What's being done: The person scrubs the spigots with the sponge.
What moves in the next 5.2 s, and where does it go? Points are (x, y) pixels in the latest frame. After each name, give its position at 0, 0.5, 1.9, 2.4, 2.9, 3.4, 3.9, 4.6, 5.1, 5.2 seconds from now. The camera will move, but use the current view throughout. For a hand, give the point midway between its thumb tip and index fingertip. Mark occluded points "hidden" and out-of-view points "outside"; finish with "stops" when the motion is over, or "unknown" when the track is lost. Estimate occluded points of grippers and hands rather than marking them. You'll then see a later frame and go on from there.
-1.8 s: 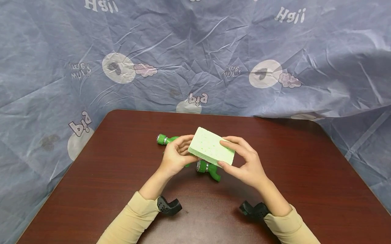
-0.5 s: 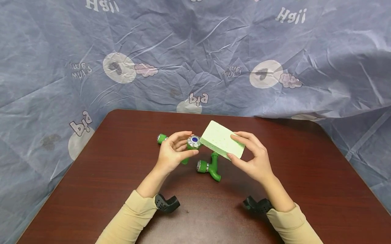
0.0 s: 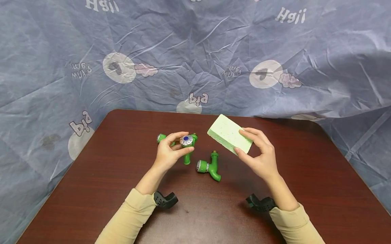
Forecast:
green spigot with chrome cap: (188, 146) (189, 152) (197, 165) stops
green spigot with chrome cap: (165, 140) (165, 140) (165, 140) (165, 140) (171, 142) (171, 142) (172, 146) (180, 142) (196, 139) (198, 140)
left hand: (195, 141) (193, 145) (193, 158) (169, 135) (168, 138) (166, 138) (169, 143) (174, 141) (187, 139) (190, 140)

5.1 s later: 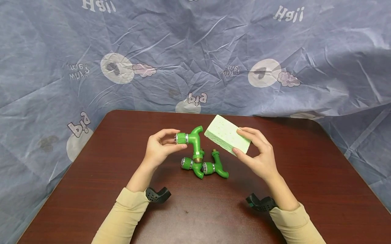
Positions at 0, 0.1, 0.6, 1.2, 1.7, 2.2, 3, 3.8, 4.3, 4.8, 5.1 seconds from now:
light green sponge: (227, 136) (226, 136) (221, 139) (216, 142) (212, 147) (220, 140) (221, 138) (213, 151) (223, 139) stops
green spigot with chrome cap: (193, 140) (195, 140) (204, 149) (208, 155) (214, 168) (208, 152) (202, 146) (193, 134) (194, 136) (196, 136) (197, 138)
left hand: (186, 140) (188, 141) (198, 146) (203, 150) (203, 151) (202, 149) (195, 144) (189, 138) (188, 137) (189, 138) (192, 141)
right hand: (241, 142) (240, 143) (234, 146) (228, 148) (225, 152) (234, 145) (235, 145) (226, 156) (235, 146) stops

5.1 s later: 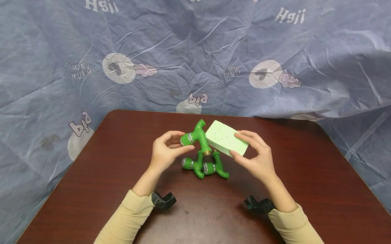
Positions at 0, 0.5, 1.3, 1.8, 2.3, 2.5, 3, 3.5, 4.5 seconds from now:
light green sponge: (227, 139) (223, 141) (219, 147) (213, 153) (215, 150) (215, 149) (224, 136) (227, 134) (225, 136)
green spigot with chrome cap: (198, 138) (195, 142) (192, 139) (195, 137) (207, 166) (208, 166) (206, 152) stops
left hand: (193, 141) (197, 147) (196, 144) (198, 147) (203, 151) (205, 152) (207, 153) (207, 153) (202, 148)
right hand: (238, 145) (235, 146) (232, 153) (225, 159) (228, 156) (230, 154) (236, 145) (241, 141) (236, 144)

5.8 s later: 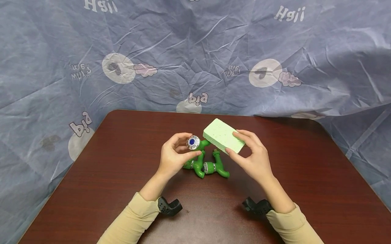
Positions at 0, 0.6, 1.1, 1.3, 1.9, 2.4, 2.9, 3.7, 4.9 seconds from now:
light green sponge: (224, 137) (217, 143) (216, 141) (217, 141) (213, 145) (216, 143) (224, 138) (220, 141) (223, 143)
green spigot with chrome cap: (198, 145) (194, 147) (197, 149) (197, 149) (195, 154) (193, 144) (194, 143) (193, 147) (198, 138)
left hand: (200, 145) (202, 145) (203, 148) (203, 148) (203, 148) (200, 145) (199, 143) (200, 142) (194, 137)
right hand: (234, 143) (230, 150) (229, 149) (229, 148) (227, 151) (231, 149) (237, 145) (233, 148) (233, 147)

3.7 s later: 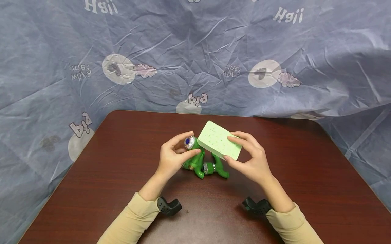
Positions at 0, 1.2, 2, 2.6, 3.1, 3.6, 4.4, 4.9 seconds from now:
light green sponge: (219, 141) (222, 143) (222, 143) (220, 150) (219, 150) (216, 150) (219, 147) (226, 137)
green spigot with chrome cap: (193, 147) (198, 139) (194, 131) (198, 134) (199, 135) (198, 138) (197, 139) (203, 140)
left hand: (200, 142) (194, 137) (190, 137) (194, 139) (196, 143) (199, 144) (196, 141) (195, 139)

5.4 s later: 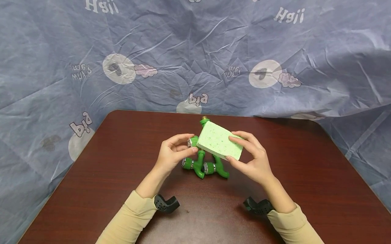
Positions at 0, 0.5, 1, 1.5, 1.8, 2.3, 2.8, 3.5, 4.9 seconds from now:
green spigot with chrome cap: (198, 140) (205, 144) (211, 125) (203, 142) (200, 140) (195, 134) (197, 138) (201, 147) (193, 144)
left hand: (198, 144) (200, 144) (203, 148) (200, 144) (198, 142) (191, 137) (194, 138) (203, 146) (201, 144)

